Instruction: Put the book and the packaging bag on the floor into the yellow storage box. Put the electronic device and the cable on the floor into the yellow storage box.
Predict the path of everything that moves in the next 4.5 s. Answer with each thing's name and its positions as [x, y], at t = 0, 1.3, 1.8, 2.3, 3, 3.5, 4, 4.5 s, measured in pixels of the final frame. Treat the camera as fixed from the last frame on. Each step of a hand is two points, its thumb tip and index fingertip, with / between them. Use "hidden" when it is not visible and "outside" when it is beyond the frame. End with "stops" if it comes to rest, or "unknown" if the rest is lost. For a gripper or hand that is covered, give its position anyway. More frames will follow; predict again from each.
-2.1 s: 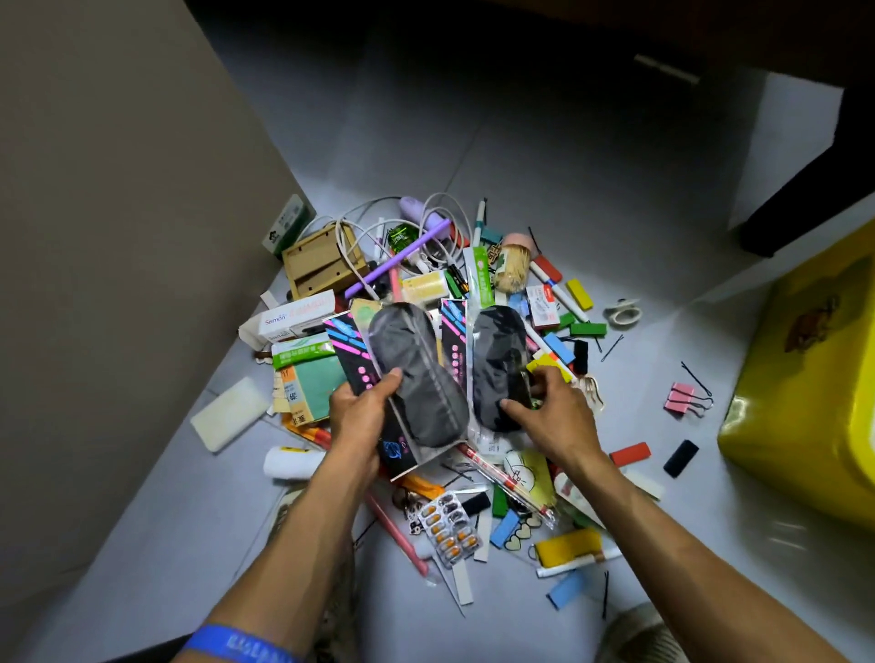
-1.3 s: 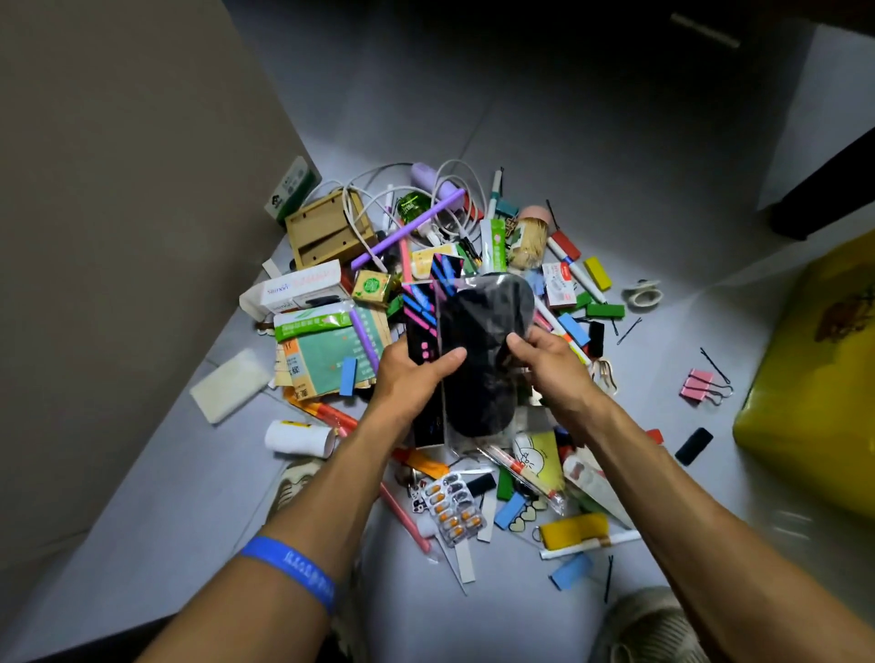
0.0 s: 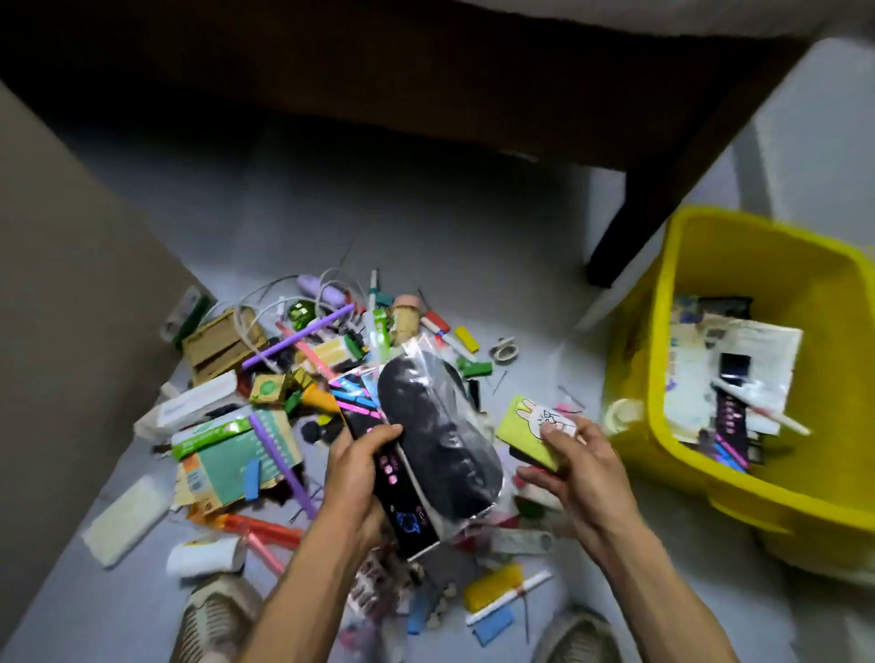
packaged black eye mask: [437, 435] hidden hidden hidden hidden hidden hidden [719, 343]
yellow-green cartoon notepad: [535, 429] hidden hidden hidden hidden hidden hidden [818, 381]
toothpick jar with pink lid: [406, 317] [402, 311] [403, 381] [413, 389] [402, 396] [419, 403] [446, 397] [679, 482]
lilac stapler: [323, 290] [323, 290] [330, 297] [338, 324] [368, 352] [390, 364] [425, 346] [648, 388]
small green bottle: [301, 314] [301, 314] [301, 314] [301, 314] [301, 314] [301, 314] [289, 338] [577, 401]
left hand: [403, 434]/[399, 416] [289, 401]/[292, 386] [308, 292]/[308, 271] [328, 330]/[307, 316] [363, 357]/[365, 331] [291, 329]/[300, 318] [314, 357]/[288, 344] [568, 357]/[572, 378]
right hand: [541, 429]/[550, 418] [388, 349]/[380, 306] [391, 384]/[388, 355] [392, 393]/[395, 368] [352, 349]/[350, 343] [385, 350]/[380, 357] [426, 341]/[398, 347] [752, 428]/[663, 418]

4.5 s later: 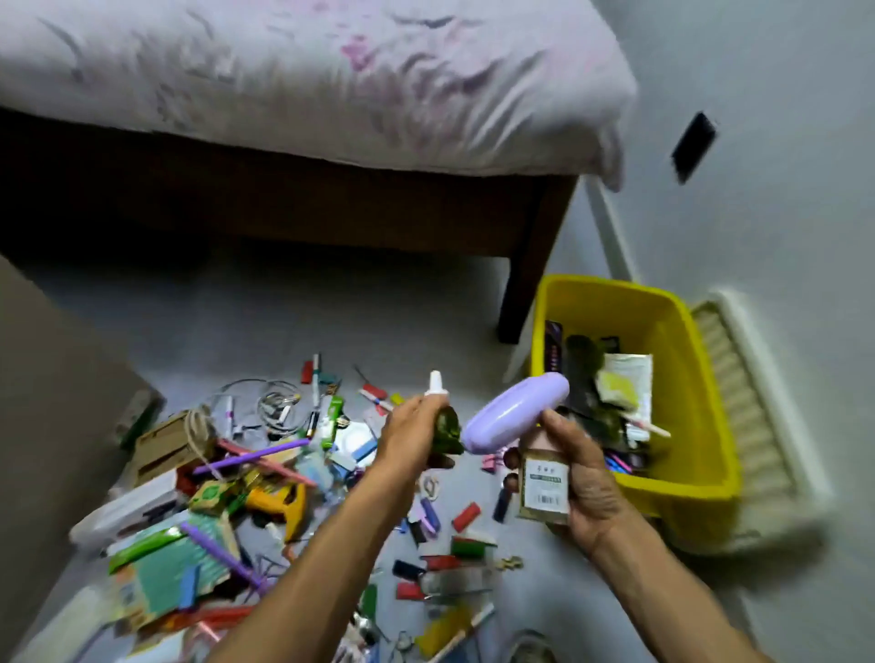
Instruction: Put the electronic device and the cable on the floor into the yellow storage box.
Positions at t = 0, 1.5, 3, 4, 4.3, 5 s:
toothpick jar with pink lid: [544, 478] [629, 471] stops
lilac stapler: [515, 411] [628, 406] stops
bunch of colored blocks and marker: [446, 622] [446, 622] [491, 445] [574, 419] stops
bunch of stationery with white-headed blue brush: [321, 475] [321, 475] [321, 475] [321, 475] [321, 475] [365, 457]
left hand: [454, 397]/[460, 412] [375, 484]/[372, 471] [464, 421]/[476, 413] [381, 473]/[371, 452] [352, 502]/[311, 479] [362, 463]/[366, 457]
right hand: [547, 419]/[515, 428] [438, 482]/[435, 462] [483, 419]/[483, 401] [417, 474]/[415, 441] [397, 458]/[420, 410] [366, 475]/[371, 455]

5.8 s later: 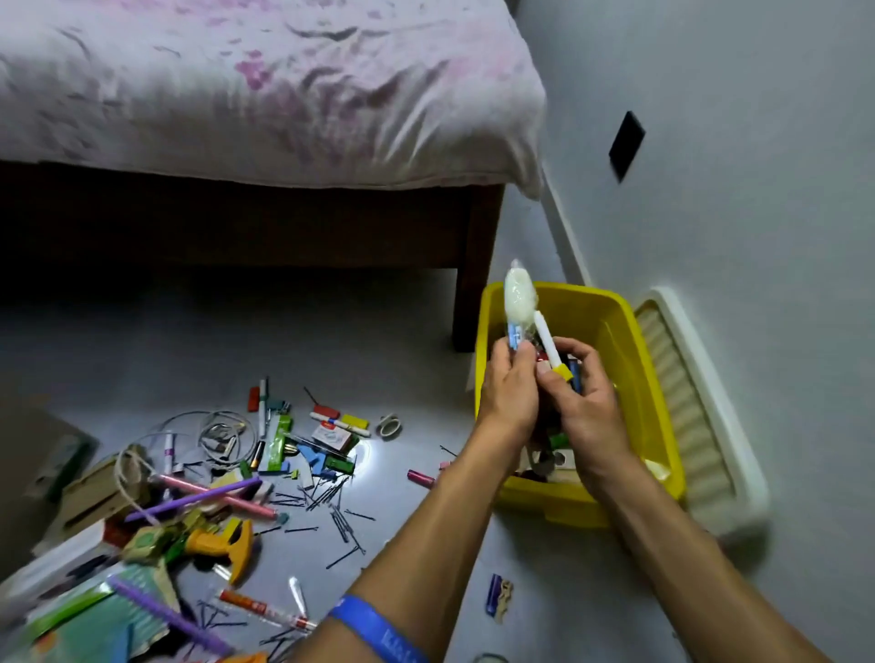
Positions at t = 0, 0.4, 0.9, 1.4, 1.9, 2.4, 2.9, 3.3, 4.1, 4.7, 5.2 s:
bunch of stationery with white-headed blue brush: [529, 328] [528, 348] stops
bunch of pink and purple pens: [198, 498] [198, 498] [198, 498] [198, 498] [198, 498] [254, 498] [268, 523] [285, 507] [543, 395] [516, 401] [516, 401]
blue battery: [494, 595] [494, 595] [473, 585] [336, 538] stops
left hand: [526, 348]/[537, 344] [457, 401]/[462, 389] [376, 525]/[382, 513] [320, 522]/[324, 511] [184, 497]/[138, 494] [249, 476]/[225, 459] [253, 489]/[257, 478] [273, 463]/[287, 449] [530, 348]/[544, 348] [509, 453]/[500, 450] [418, 479]/[411, 430]
right hand: [537, 364]/[545, 344] [508, 416]/[505, 394] [464, 590]/[477, 566] [402, 496]/[409, 472] [324, 436]/[343, 400] [253, 473]/[271, 447] [254, 490]/[253, 475] [272, 461]/[270, 454] [565, 350]/[562, 342] [530, 440]/[535, 403] [434, 464]/[423, 432]

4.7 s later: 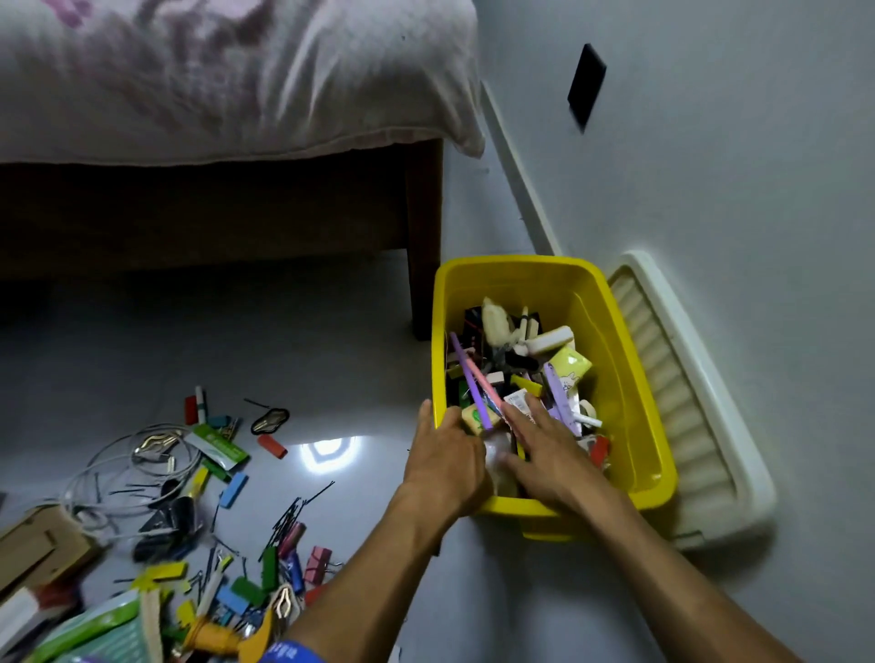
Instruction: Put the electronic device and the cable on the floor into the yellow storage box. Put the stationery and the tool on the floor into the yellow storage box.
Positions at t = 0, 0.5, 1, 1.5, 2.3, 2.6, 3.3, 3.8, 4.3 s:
coiled white cable bundled with marker and green packet: [137, 472] [137, 472] [137, 472] [160, 448] [173, 462] [175, 439] [509, 295] [514, 370] [514, 370]
wooden photo frame: [41, 550] [41, 550] [41, 550] [50, 541] [49, 513] stops
left hand: [478, 462]/[468, 458] [370, 511]/[357, 452] [125, 529]/[71, 500] [158, 450]/[119, 439] [162, 473]/[170, 462] [155, 461]/[160, 445] [518, 349]/[520, 325] [362, 420]/[351, 383] [127, 493]/[117, 463]
right hand: [501, 443]/[504, 397] [386, 492]/[372, 455] [205, 492]/[207, 445] [183, 450]/[215, 418] [176, 476]/[155, 470] [174, 465]/[140, 453] [537, 343]/[526, 321] [384, 427]/[380, 381] [196, 481]/[192, 450]

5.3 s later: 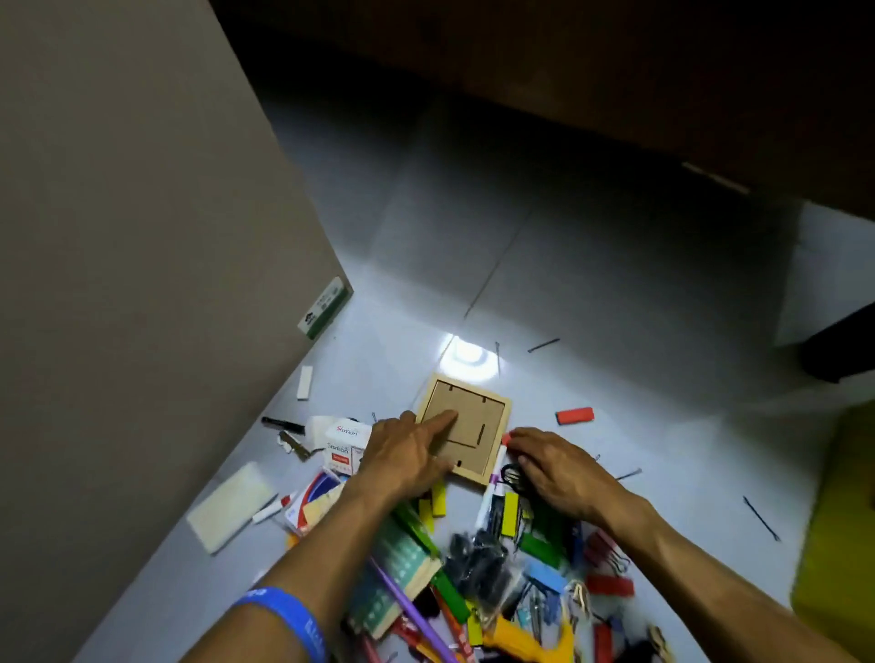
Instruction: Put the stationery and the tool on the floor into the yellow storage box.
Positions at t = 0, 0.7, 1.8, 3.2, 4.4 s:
bunch with purple pen and black packet: [413, 612] [413, 612] [524, 582] outside hidden
white and red stapler box: [344, 444] [395, 444] stops
left hand: [452, 455]/[449, 406] outside/[466, 588] [566, 518]/[547, 491] outside [482, 654]/[471, 606]
right hand: [519, 457]/[505, 441] outside [568, 536]/[561, 529] outside outside

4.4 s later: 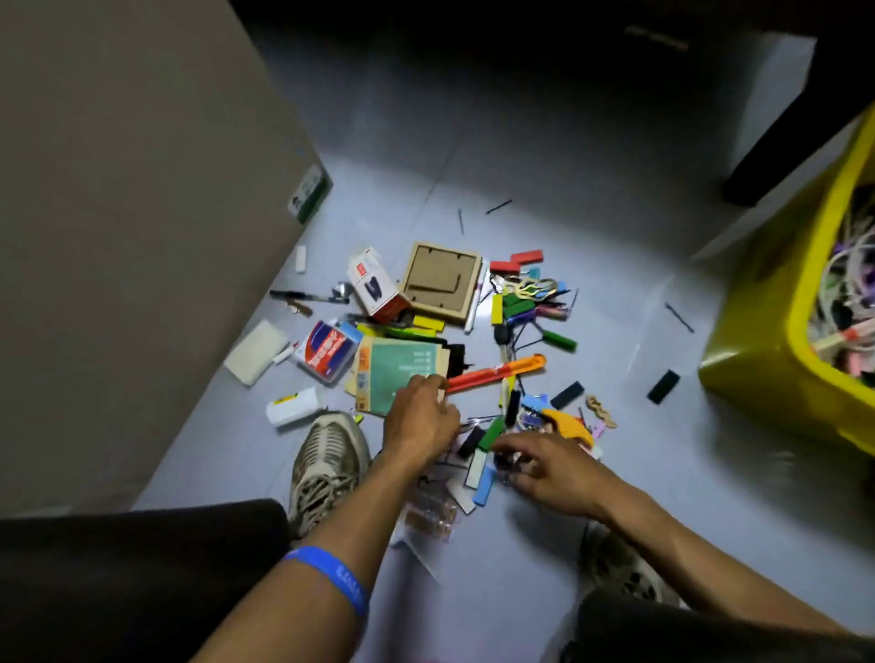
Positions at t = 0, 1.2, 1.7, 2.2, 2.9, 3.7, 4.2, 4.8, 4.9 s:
bunch with yellow toy hammer and pink pen: [567, 427] [564, 400] [497, 391] [507, 366] [836, 212] outside outside hidden hidden
wooden photo frame: [440, 280] [440, 280] [440, 280] [440, 280] [440, 280] [440, 280] [440, 280] [485, 277] [485, 274]
left hand: [446, 407]/[439, 385] [494, 474]/[497, 474] [462, 397]/[449, 395] [481, 359]/[499, 365] [773, 193]/[776, 217] [856, 233]/[841, 235] [489, 258]/[475, 244] [482, 272]/[444, 255] [484, 273]/[450, 254]
right hand: [513, 480]/[491, 455] [565, 426]/[561, 413] [508, 390]/[513, 379] [517, 370]/[520, 355] [814, 232]/[859, 193] [831, 303]/[826, 272] [541, 307]/[540, 271] [498, 274]/[520, 268] [491, 278]/[509, 268]

